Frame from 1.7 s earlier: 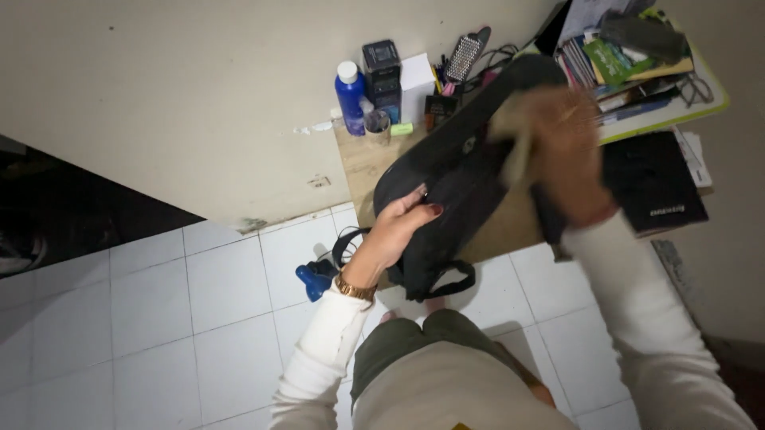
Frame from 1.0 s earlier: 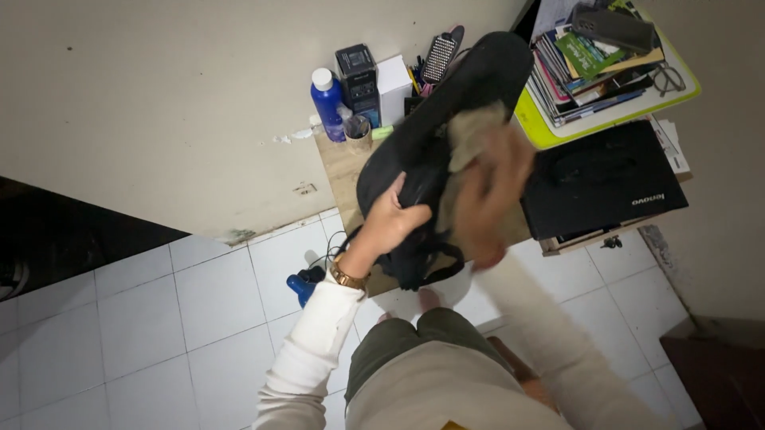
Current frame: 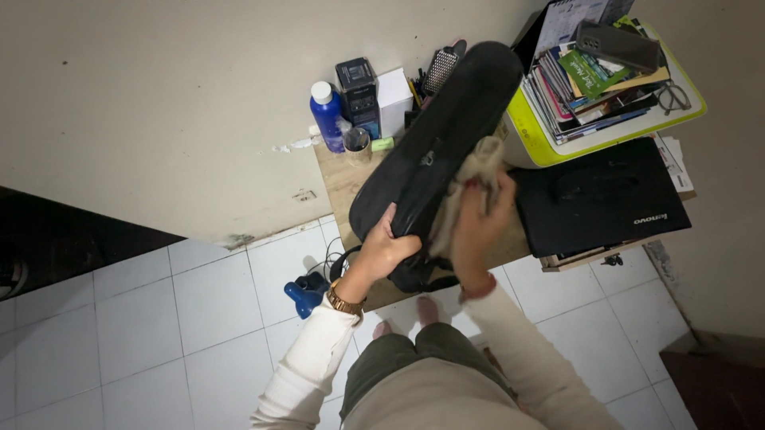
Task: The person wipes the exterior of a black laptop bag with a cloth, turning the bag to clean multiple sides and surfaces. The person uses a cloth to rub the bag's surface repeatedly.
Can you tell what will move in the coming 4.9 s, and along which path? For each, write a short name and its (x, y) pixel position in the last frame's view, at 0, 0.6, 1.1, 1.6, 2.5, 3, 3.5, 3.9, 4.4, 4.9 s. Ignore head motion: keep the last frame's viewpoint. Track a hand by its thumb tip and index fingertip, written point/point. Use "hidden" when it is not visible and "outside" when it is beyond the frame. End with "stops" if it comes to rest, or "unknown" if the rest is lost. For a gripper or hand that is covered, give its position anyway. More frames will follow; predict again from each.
black laptop bag: (433, 161) (457, 129) (469, 167) (445, 159) (385, 209) (427, 245) (428, 244) (428, 237) stops
beige cleaning cloth: (469, 185) (429, 179) (447, 157) (517, 68) (481, 193) (451, 207) (398, 224) (356, 230) (384, 198) (393, 194)
left hand: (408, 245)/(397, 206) (426, 240)/(420, 212) (461, 242)/(449, 203) (426, 224)/(411, 181) (332, 279)/(331, 255) (381, 320)/(382, 342) (379, 273)/(355, 227) (380, 276)/(346, 230) (380, 271)/(344, 227) (380, 272)/(378, 212)
right hand: (476, 187)/(491, 173) (418, 208)/(413, 214) (445, 163)/(451, 174) (538, 51)/(539, 43) (496, 191)/(503, 179) (449, 220)/(470, 191) (405, 238)/(393, 218) (362, 235)/(353, 226) (390, 201)/(395, 201) (396, 198)/(395, 190)

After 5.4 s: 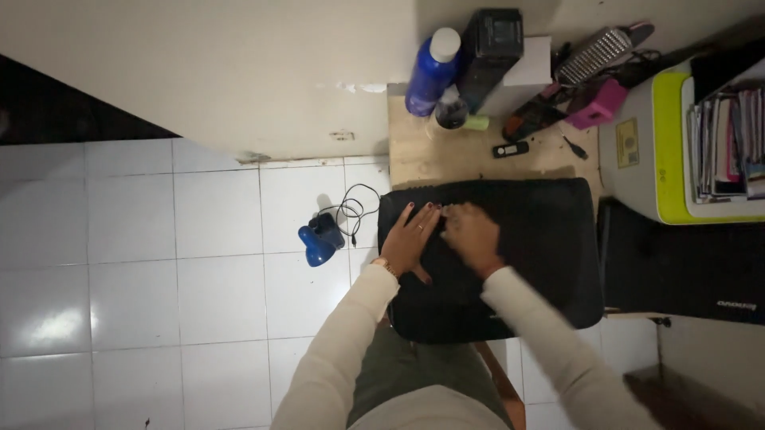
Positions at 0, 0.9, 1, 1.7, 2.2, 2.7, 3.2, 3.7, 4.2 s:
beige cleaning cloth: (449, 213) (447, 207) (448, 209) (460, 201) (482, 198) (467, 203) (449, 193) (388, 206) (393, 166)
left hand: (428, 283)/(441, 213) (428, 284)/(438, 209) (427, 285)/(438, 211) (429, 286)/(439, 212) (428, 284)/(440, 212) (430, 283)/(439, 212) (426, 281)/(421, 209) (429, 279)/(390, 220) (431, 272)/(387, 215)
right hand: (448, 222)/(450, 216) (450, 207)/(446, 207) (451, 215)/(453, 213) (459, 218)/(468, 207) (488, 201)/(492, 197) (471, 208)/(477, 206) (450, 211)/(459, 192) (387, 214)/(388, 208) (389, 168)/(395, 173)

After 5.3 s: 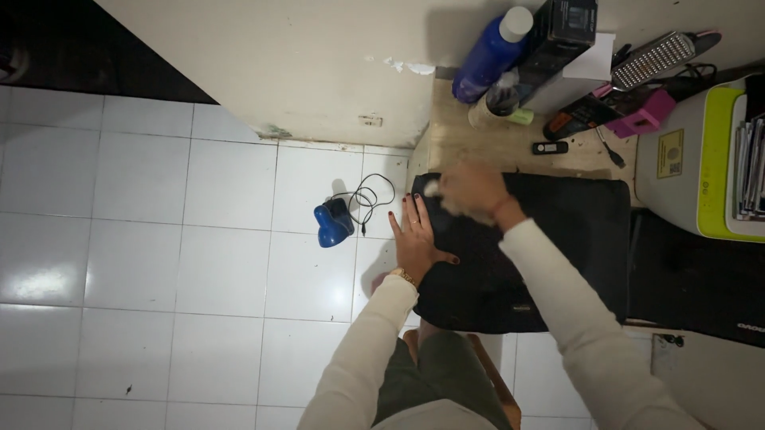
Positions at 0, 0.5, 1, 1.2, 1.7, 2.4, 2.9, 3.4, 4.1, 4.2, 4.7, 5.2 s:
beige cleaning cloth: (440, 192) (418, 197) (524, 196) (577, 190) (556, 265) (564, 278) (615, 288) (626, 316) (569, 298) (568, 297) (522, 308) (550, 320)
left hand: (458, 261)/(420, 197) (454, 262)/(429, 203) (458, 262)/(456, 202) (463, 261)/(456, 201) (462, 264)/(455, 203) (559, 280)/(552, 249) (583, 328)/(573, 258) (575, 282)/(568, 251) (549, 272)/(526, 255) (545, 269)/(522, 254) (516, 319)/(501, 265) (540, 318)/(542, 296)
right hand: (439, 187)/(447, 196) (419, 192)/(422, 190) (530, 207)/(530, 194) (584, 197)/(586, 187) (560, 259)/(564, 251) (604, 283)/(588, 267) (666, 288)/(647, 277) (710, 302)/(687, 288) (637, 304)/(670, 278) (617, 316)/(657, 274) (533, 329)/(542, 311) (577, 300)/(573, 292)

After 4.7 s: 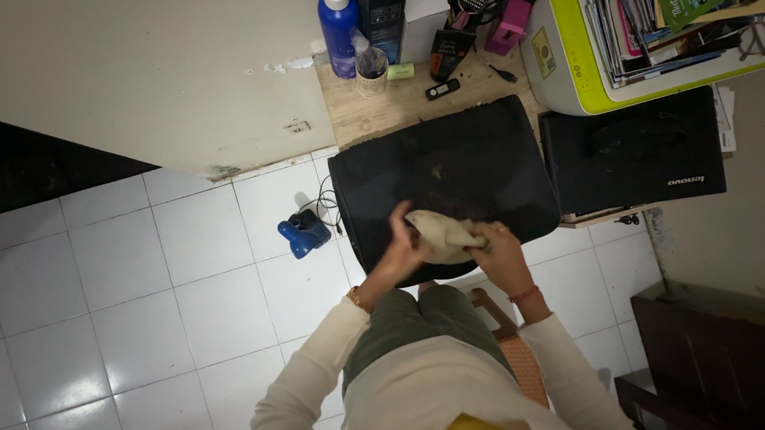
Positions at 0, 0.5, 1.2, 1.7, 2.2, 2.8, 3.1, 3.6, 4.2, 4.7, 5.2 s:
beige cleaning cloth: (445, 236) (465, 237) (446, 183) (439, 193) (448, 173) (427, 189) (453, 172) (440, 211) (451, 230) (471, 247) (449, 237)
left hand: (433, 247)/(409, 206) (452, 238)/(452, 219) (428, 221)/(417, 177) (427, 225)/(413, 174) (429, 221)/(414, 173) (427, 236)/(413, 172) (421, 243)/(413, 173) (420, 242)/(412, 173) (409, 249)/(412, 176) (410, 248)/(421, 181) (407, 234)/(418, 186)
right hand: (467, 253)/(468, 233) (480, 210)/(480, 205) (440, 182)/(448, 161) (443, 202)/(431, 186) (452, 181)/(440, 165) (426, 200)/(422, 181) (456, 180)/(452, 169) (440, 217)/(440, 210) (455, 245)/(446, 227) (474, 247)/(475, 232) (447, 235)/(451, 223)

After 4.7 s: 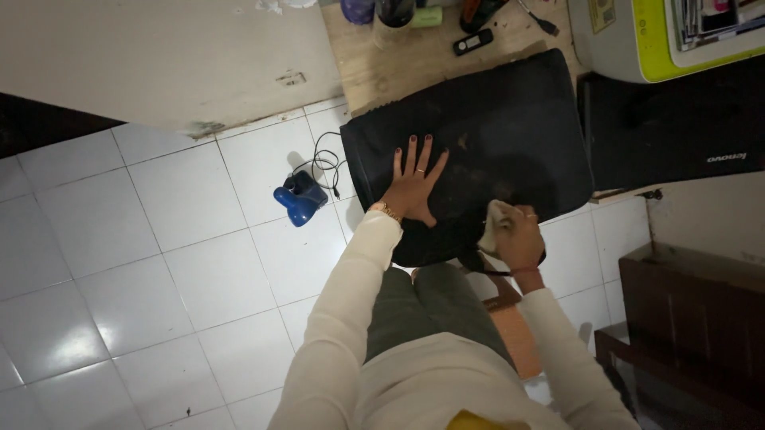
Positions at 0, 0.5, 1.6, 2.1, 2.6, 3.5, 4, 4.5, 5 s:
beige cleaning cloth: (495, 225) (473, 214) (492, 213) (518, 186) (541, 191) (456, 197) (451, 190) (489, 117) (472, 119)
left hand: (431, 227)/(446, 152) (427, 211)/(443, 158) (439, 228)/(442, 166) (439, 228)/(441, 167) (440, 229)/(443, 166) (439, 229)/(435, 160) (441, 226)/(433, 155) stops
right hand: (498, 225)/(499, 209) (471, 213)/(476, 199) (494, 228)/(488, 201) (518, 195)/(530, 177) (535, 168)/(533, 171) (455, 204)/(458, 190) (455, 210)/(450, 178) (496, 141)/(499, 123) (468, 124)/(466, 113)

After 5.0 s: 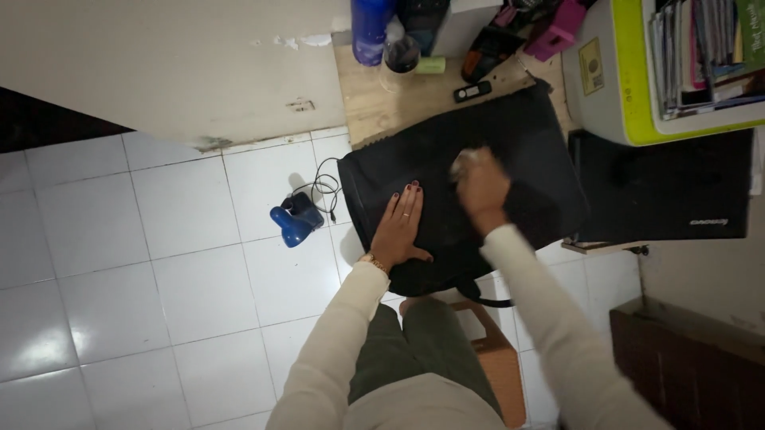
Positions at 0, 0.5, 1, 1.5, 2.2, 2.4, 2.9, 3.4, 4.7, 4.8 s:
beige cleaning cloth: (465, 165) (448, 186) (434, 202) (496, 167) (454, 173) (395, 182) (384, 178) (371, 167) (371, 163) (439, 134)
left hand: (427, 263)/(422, 192) (429, 264)/(423, 191) (431, 263)/(422, 191) (429, 262)/(421, 192) (417, 228)/(406, 172) (401, 220)/(371, 164) (399, 222)/(361, 165) (403, 215)/(353, 167) stops
right hand: (461, 169)/(460, 158) (447, 193)/(449, 185) (436, 215)/(425, 199) (497, 176)/(496, 165) (455, 184)/(449, 165) (400, 192)/(387, 176) (385, 188)/(377, 176) (372, 194)/(360, 175) (379, 183)/(361, 161) (444, 150)/(441, 131)

